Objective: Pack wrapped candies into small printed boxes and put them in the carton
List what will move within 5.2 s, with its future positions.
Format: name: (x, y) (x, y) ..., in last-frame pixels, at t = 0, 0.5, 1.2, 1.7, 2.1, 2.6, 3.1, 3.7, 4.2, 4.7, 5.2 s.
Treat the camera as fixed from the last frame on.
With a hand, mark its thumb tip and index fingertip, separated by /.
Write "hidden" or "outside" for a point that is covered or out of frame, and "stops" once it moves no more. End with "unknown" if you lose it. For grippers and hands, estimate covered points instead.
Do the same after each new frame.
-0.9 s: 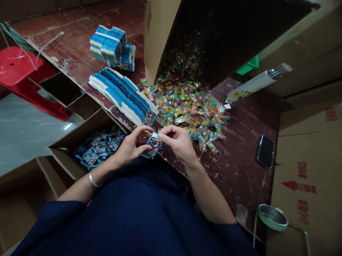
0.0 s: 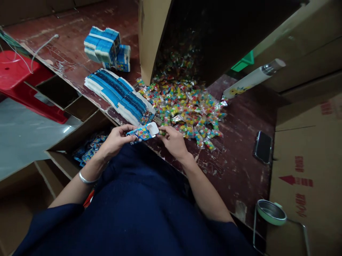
small blue printed box: (143, 132) (157, 142) (158, 145) (153, 143) (149, 147) hidden hidden hidden hidden hidden hidden
small blue printed box: (147, 117) (147, 117) (147, 117) (147, 117) (147, 117) (149, 117) (143, 132) (151, 139) (154, 139) (149, 145) (149, 148)
left hand: (140, 137)/(138, 130) (156, 149)/(152, 142) (160, 148)/(157, 138) (155, 146)/(150, 132) (149, 146)/(150, 136) (130, 135)/(128, 133) (141, 128)/(148, 127) (154, 141)/(154, 139) (155, 144)/(152, 130) (152, 145)/(145, 133) (151, 147)/(152, 133)
right hand: (160, 135)/(159, 128) (163, 131)/(163, 133) (161, 138)/(162, 137) (156, 134)/(159, 135) (156, 135)/(154, 141) (147, 130)/(146, 127) (150, 151)/(146, 148) (155, 142)/(160, 137) (158, 136)/(158, 130) (153, 137)/(158, 137) (156, 136)/(157, 143)

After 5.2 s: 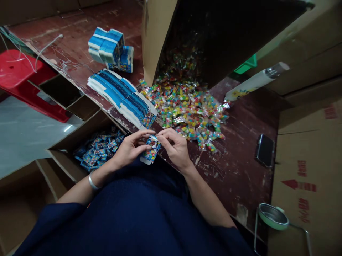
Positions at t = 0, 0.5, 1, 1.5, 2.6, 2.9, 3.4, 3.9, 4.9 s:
small blue printed box: (150, 149) (153, 168) (149, 140) (157, 143) (156, 145) (149, 149) hidden hidden hidden
small blue printed box: (149, 119) (149, 119) (149, 119) (149, 119) (149, 119) (149, 119) (148, 119) (148, 142) (154, 141)
wrapped colorful candy packet: hidden (168, 127) (180, 118) (163, 136) hidden hidden hidden hidden hidden
left hand: (153, 148)/(154, 135) (153, 164)/(152, 153) (149, 144)/(146, 142) (156, 148)/(153, 142) (155, 147)/(154, 133) (149, 148)/(152, 140) (135, 133)/(133, 133) (148, 141)/(153, 135) (155, 146)/(152, 133)
right hand: (157, 137)/(158, 144) (169, 128)/(169, 124) (184, 118)/(183, 121) (165, 132)/(165, 137) (158, 135)/(162, 138) (157, 136)/(154, 142) (149, 131)/(147, 132) (148, 150)/(151, 133) (158, 137)/(159, 133)

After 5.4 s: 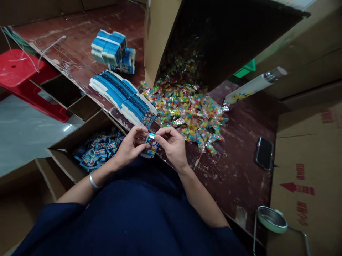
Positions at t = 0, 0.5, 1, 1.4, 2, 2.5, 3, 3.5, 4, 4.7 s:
small blue printed box: (151, 145) (152, 152) (139, 169) (152, 143) (157, 144) (157, 142) (156, 146) (153, 147) hidden hidden
small blue printed box: (149, 118) (149, 118) (149, 118) (149, 118) (149, 118) (149, 118) (149, 118) (149, 118) (149, 121) (150, 143)
wrapped colorful candy packet: hidden hidden (166, 127) (179, 125) (163, 140) hidden hidden hidden hidden hidden
left hand: (151, 146)/(146, 134) (153, 152)/(154, 141) (138, 170)/(146, 163) (151, 146)/(151, 141) (153, 147)/(156, 140) (159, 147)/(156, 135) (156, 146)/(150, 136) (154, 148)/(156, 133) (127, 136)/(129, 129) (151, 142)/(157, 136)
right hand: (155, 136)/(159, 137) (159, 139)/(160, 147) (167, 129)/(168, 125) (178, 124)/(176, 127) (166, 134)/(164, 138) (162, 141)/(162, 136) (159, 138)/(162, 138) (156, 136)/(160, 140) (144, 133)/(146, 124) (151, 152)/(154, 134)

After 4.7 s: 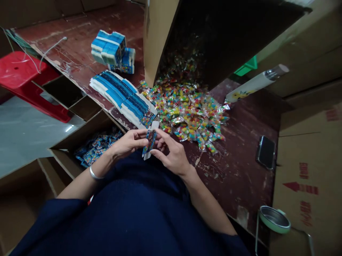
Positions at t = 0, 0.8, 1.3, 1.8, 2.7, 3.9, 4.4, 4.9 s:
small blue printed box: (150, 142) (157, 139) (153, 146) (151, 147) (150, 146) (157, 146) (155, 145) hidden
left hand: (150, 141)/(156, 135) (157, 144)/(150, 127) (156, 145)/(148, 134) (154, 148)/(154, 133) (149, 151)/(149, 146) (159, 146)/(152, 135) (155, 147)/(156, 132) (128, 141)/(132, 133)
right hand: (150, 151)/(154, 133) (160, 137)/(164, 129) (159, 136)/(163, 136) (157, 135)/(160, 140) (165, 129)/(170, 129) (161, 137)/(164, 134) (158, 134)/(162, 139) (141, 134)/(143, 123)

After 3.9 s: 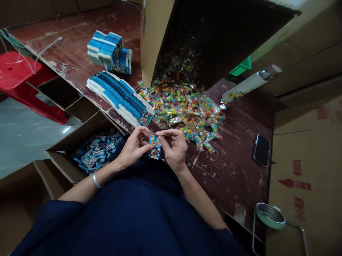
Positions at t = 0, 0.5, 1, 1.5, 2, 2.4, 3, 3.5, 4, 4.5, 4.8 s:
small blue printed box: (146, 119) (146, 119) (146, 120) (141, 134) (149, 146) (153, 137) (151, 148) (149, 148) (147, 164) (148, 150) (156, 146)
wrapped colorful candy packet: hidden hidden hidden hidden hidden hidden hidden hidden (180, 135) (169, 135) (166, 134)
left hand: (157, 146)/(150, 135) (153, 147)/(154, 132) (126, 142)/(130, 134) (140, 127)/(143, 129) (152, 150)/(154, 146) (154, 141)/(147, 126) (154, 147)/(147, 134) (151, 149)/(150, 132) (149, 161)/(146, 150) (146, 155)/(145, 149) (156, 151)/(154, 143)
right hand: (159, 137)/(162, 134) (156, 134)/(159, 139) (139, 134)/(141, 123) (148, 151)/(142, 150) (152, 146)/(160, 142) (157, 139)/(159, 136) (158, 136)/(161, 135) (156, 135)/(159, 139) (175, 137)/(176, 133) (168, 137)/(172, 135) (169, 132)/(171, 134)

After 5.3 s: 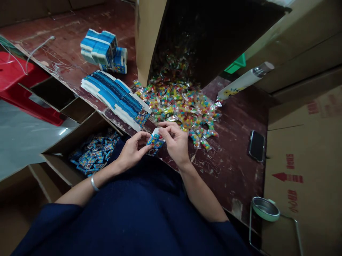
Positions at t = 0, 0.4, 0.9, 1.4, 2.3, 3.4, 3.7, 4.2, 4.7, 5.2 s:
small blue printed box: (155, 142) (152, 140) (150, 144) (148, 144) hidden hidden hidden hidden hidden hidden
small blue printed box: (143, 117) (143, 117) (143, 117) (143, 117) (142, 118) (146, 138) (148, 138) (148, 144) (145, 146) (147, 165)
left hand: (155, 146)/(151, 139) (152, 143)/(149, 132) (151, 144)/(147, 132) (147, 144)/(149, 129) (119, 134)/(121, 125) (149, 139)/(148, 138) (149, 140)/(141, 124) (150, 144)/(144, 134) (147, 146)/(146, 131) (148, 160)/(147, 148)
right hand: (159, 129)/(159, 138) (155, 138)/(155, 134) (151, 134)/(155, 135) (149, 130)/(154, 132) (137, 130)/(139, 124) (149, 140)/(154, 138) (152, 136)/(156, 128) (154, 135)/(158, 134) (148, 133)/(154, 138) (168, 119)/(168, 112)

